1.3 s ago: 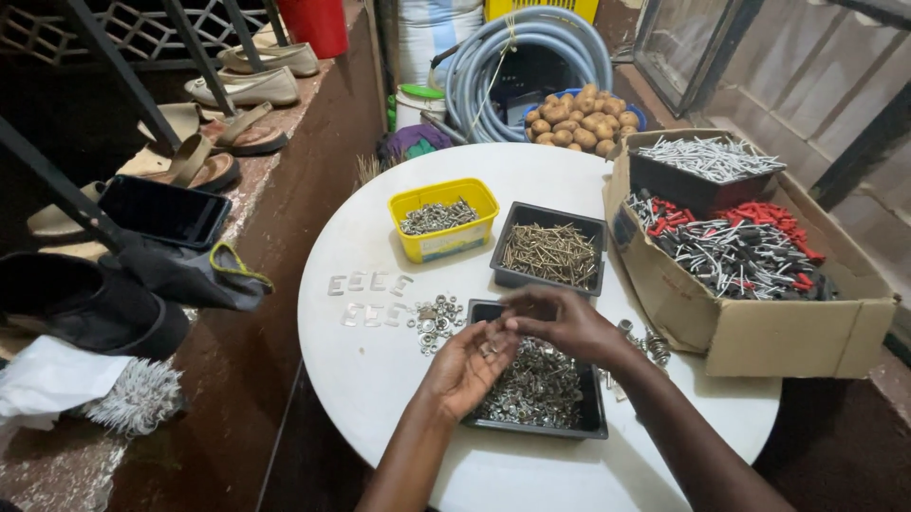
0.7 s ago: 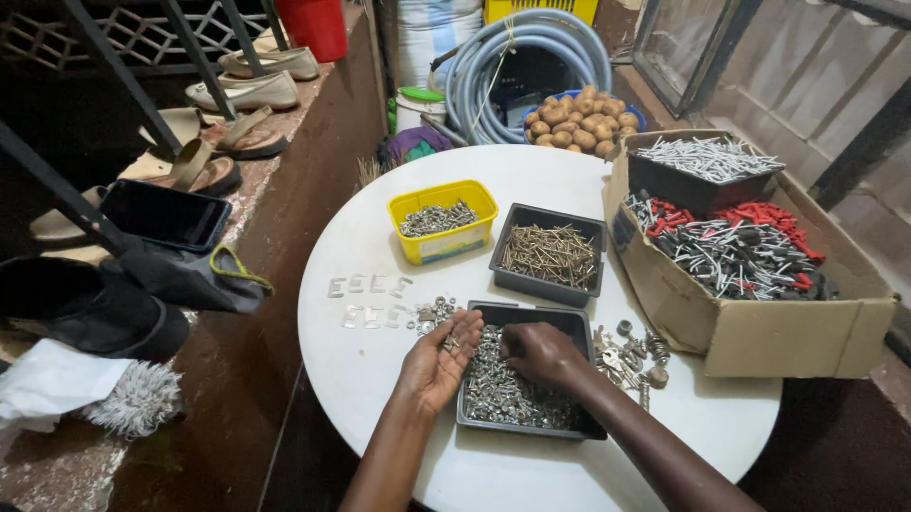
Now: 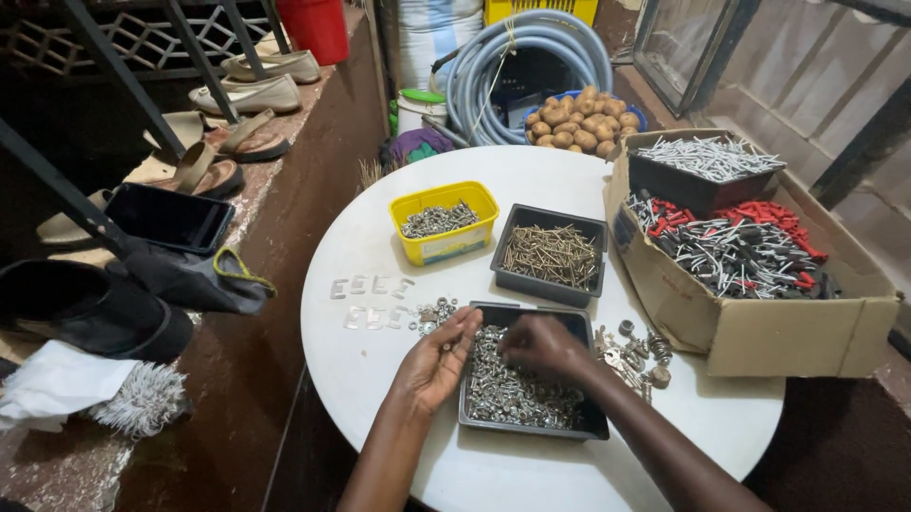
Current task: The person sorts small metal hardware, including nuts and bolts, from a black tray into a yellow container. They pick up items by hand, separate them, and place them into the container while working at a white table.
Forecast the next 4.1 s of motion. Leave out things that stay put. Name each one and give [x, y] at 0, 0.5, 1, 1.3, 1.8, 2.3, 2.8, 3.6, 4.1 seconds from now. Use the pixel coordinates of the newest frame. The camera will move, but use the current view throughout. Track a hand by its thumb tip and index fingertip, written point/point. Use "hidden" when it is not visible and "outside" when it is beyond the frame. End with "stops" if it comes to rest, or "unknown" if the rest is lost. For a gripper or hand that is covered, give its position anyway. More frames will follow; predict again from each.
first handful of small silver bolts: [448, 343] [443, 345] [436, 348] [432, 350] [438, 294] hidden hidden hidden hidden
left hand: [461, 329]/[466, 310] [455, 331]/[462, 314] [438, 319]/[454, 323] [436, 327]/[451, 318] [441, 279]/[450, 269] [430, 170]/[431, 186] [482, 312]/[492, 304] [493, 350]/[503, 335] [499, 354]/[496, 352]
right hand: [502, 364]/[501, 356] [500, 369]/[504, 363] [529, 347]/[523, 338] [521, 367]/[520, 355] [538, 348]/[534, 335] [517, 354]/[513, 339] [518, 366]/[517, 358] [516, 365]/[515, 356] [556, 305]/[550, 313]

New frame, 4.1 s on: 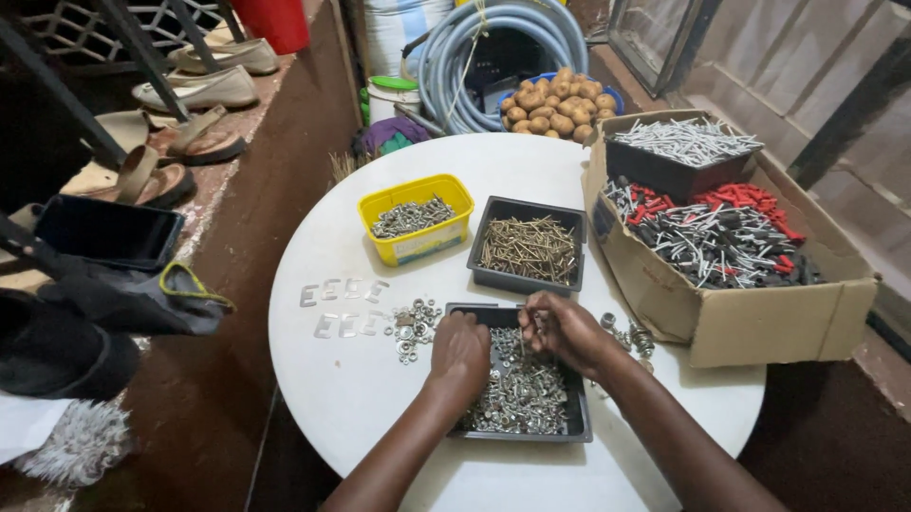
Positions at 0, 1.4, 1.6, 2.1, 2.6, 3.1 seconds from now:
second handful of small silver bolts: hidden [460, 332] [457, 333] [396, 348] [344, 367] hidden
left hand: [478, 353]/[474, 350] [458, 314]/[477, 289] [442, 309]/[475, 289] [401, 325]/[415, 299] [339, 353]/[353, 334] [380, 186]/[391, 203]
right hand: [532, 302]/[526, 310] [541, 359]/[544, 350] [536, 364]/[549, 354] [496, 319]/[496, 318] [414, 316]/[414, 312] [534, 287]/[532, 274]

